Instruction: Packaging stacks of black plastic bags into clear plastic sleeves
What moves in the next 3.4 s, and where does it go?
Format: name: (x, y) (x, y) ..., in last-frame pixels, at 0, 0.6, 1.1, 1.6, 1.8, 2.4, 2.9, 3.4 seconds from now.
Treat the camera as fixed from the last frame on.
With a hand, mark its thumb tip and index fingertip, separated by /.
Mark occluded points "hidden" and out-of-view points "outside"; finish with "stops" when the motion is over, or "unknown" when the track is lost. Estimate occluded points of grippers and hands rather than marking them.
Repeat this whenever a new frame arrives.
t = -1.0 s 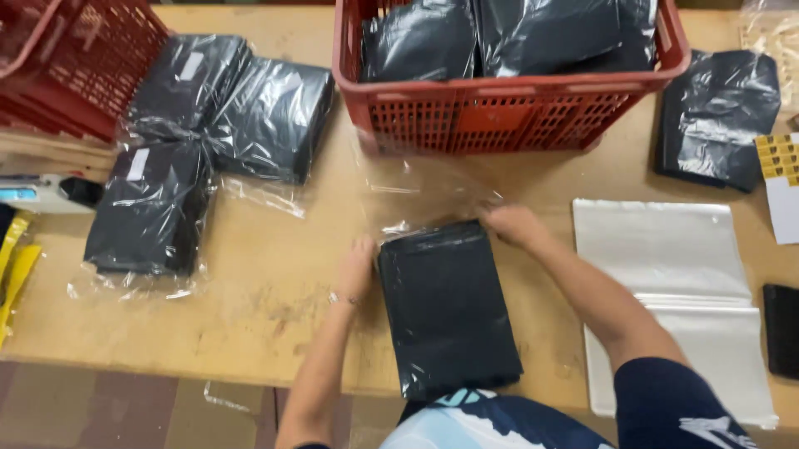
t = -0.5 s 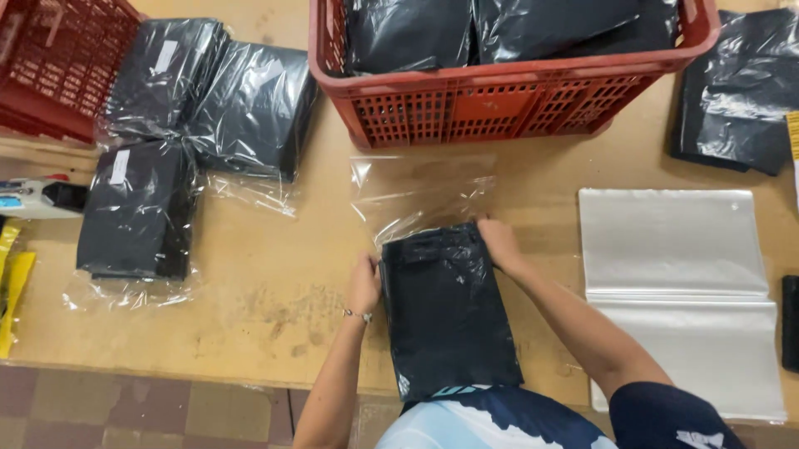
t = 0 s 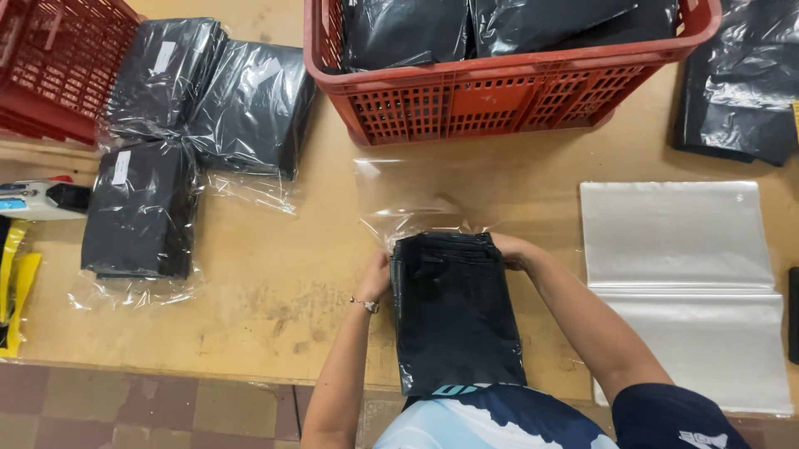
stack of black plastic bags: (456, 312) (466, 300) (469, 300) (474, 307) (474, 307) (463, 307) (463, 307) (458, 321)
clear plastic sleeve: (427, 206) (460, 195) (472, 191) (495, 197) (494, 198) (477, 224) (466, 253) (453, 294)
left hand: (402, 261)/(401, 261) (405, 243)/(410, 253) (428, 241)/(411, 237) (451, 238)/(440, 239) (458, 242)/(441, 247) (408, 269)/(406, 273) (396, 319)/(399, 325) (402, 384)/(397, 375)
right hand: (469, 233)/(473, 242) (518, 243)/(522, 256) (525, 257)/(529, 246) (522, 258)/(518, 255) (524, 242)/(531, 253) (527, 265)/(536, 270) (528, 307)/(530, 303) (526, 378)/(536, 362)

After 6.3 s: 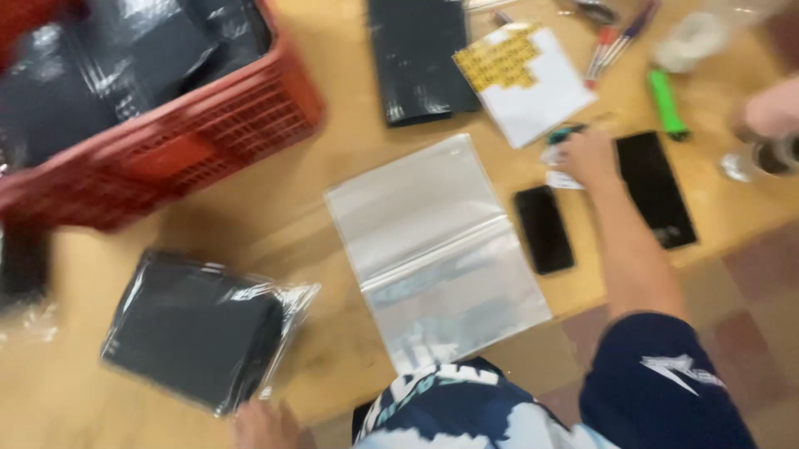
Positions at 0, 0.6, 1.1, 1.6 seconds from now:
stack of black plastic bags: (191, 329) (184, 342) (196, 337) (98, 394)
clear plastic sleeve: (204, 329) (193, 347) (207, 344) (101, 401)
small white paper label: (558, 158) (261, 369) (163, 347) (63, 400)
left hand: (270, 397)/(264, 406) (279, 393)/(270, 411) (280, 418)/(278, 422) outside
right hand: (551, 166)/(563, 158) (264, 373)/(255, 360) (308, 292)/(315, 284) (170, 391)/(172, 367)

